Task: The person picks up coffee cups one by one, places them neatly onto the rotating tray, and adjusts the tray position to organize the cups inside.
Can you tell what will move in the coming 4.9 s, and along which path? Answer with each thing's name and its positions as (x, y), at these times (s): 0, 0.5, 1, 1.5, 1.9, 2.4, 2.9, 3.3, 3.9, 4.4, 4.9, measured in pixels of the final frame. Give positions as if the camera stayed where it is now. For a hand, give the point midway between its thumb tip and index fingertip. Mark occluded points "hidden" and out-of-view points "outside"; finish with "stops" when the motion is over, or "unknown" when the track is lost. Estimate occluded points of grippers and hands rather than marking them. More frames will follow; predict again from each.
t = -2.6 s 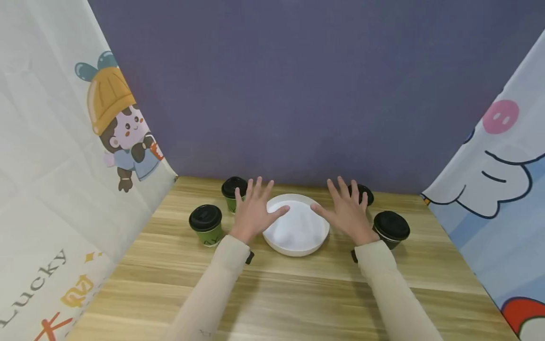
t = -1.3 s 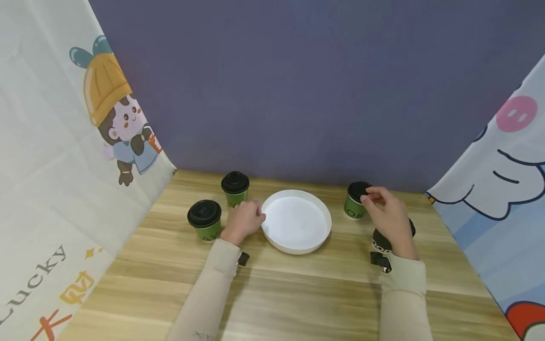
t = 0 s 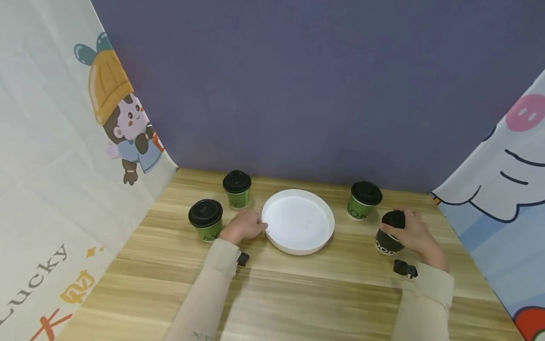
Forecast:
black coffee cup with lid: (391, 234) (391, 234) (390, 233) (390, 233) (387, 230) (382, 222) (368, 216) (338, 207) (303, 206) (294, 209) (286, 212)
right hand: (394, 217) (393, 217) (392, 218) (394, 219) (394, 216) (387, 206) (371, 199) (342, 196) (303, 198) (293, 203) (284, 208)

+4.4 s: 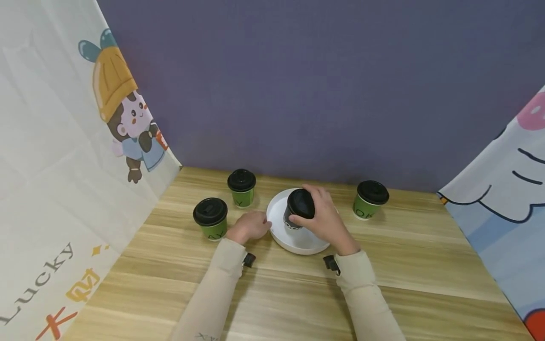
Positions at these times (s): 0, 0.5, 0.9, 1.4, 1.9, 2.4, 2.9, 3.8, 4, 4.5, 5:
black coffee cup with lid: (299, 208) (290, 212) (285, 212) (283, 212) (283, 211) stops
right hand: (299, 202) (289, 208) (284, 207) (283, 204) (283, 204) (288, 200) (344, 186) (373, 199) stops

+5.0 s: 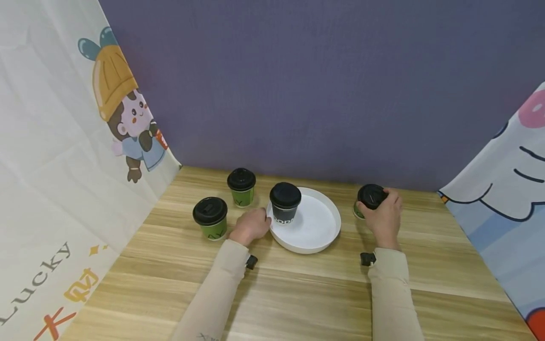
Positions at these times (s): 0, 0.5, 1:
left hand: (269, 222) (271, 218) (280, 224)

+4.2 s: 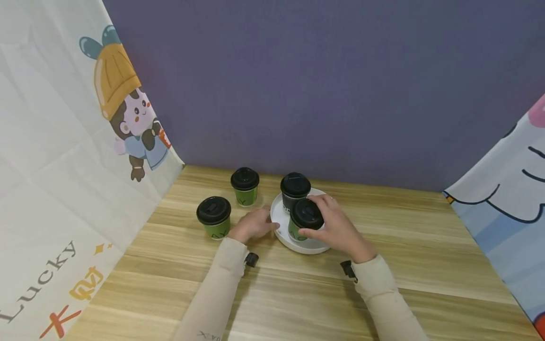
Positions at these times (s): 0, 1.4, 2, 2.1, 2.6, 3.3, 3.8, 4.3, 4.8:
green coffee cup with black lid: (304, 219) (311, 210) (297, 220) (297, 220) (300, 203) stops
left hand: (279, 220) (282, 212) (278, 219) (278, 218) (275, 217) (277, 211) (276, 204) (265, 186) (237, 185)
right hand: (306, 215) (308, 214) (302, 219) (302, 218) (311, 209) (344, 200) (347, 205) (346, 207) (347, 210)

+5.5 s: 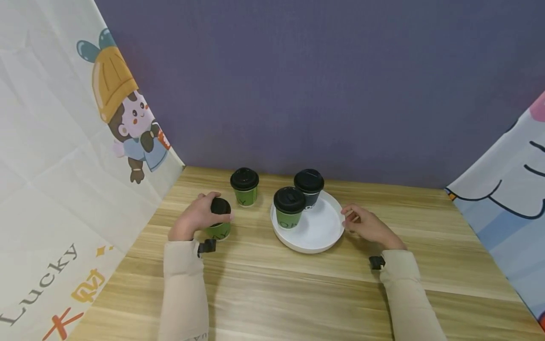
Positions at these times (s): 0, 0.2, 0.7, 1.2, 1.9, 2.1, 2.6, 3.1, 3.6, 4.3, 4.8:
green coffee cup with black lid: (217, 219) (219, 219) (224, 217) (240, 212) (252, 207) (255, 207) (258, 206) (263, 204) (270, 203) (287, 211) (293, 218)
left hand: (228, 205) (228, 209) (231, 208) (244, 205) (256, 199) (259, 198) (262, 197) (266, 196) (275, 197) (293, 205) (301, 213)

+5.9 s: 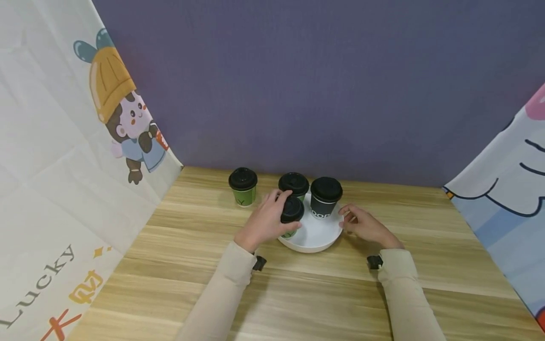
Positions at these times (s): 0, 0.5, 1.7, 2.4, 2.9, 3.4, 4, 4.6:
green coffee cup with black lid: (244, 187) (244, 187) (244, 187) (242, 190) (244, 194) (245, 196) (245, 195) (249, 198)
left hand: (299, 208) (294, 203) (254, 187) (249, 188) (252, 190) stops

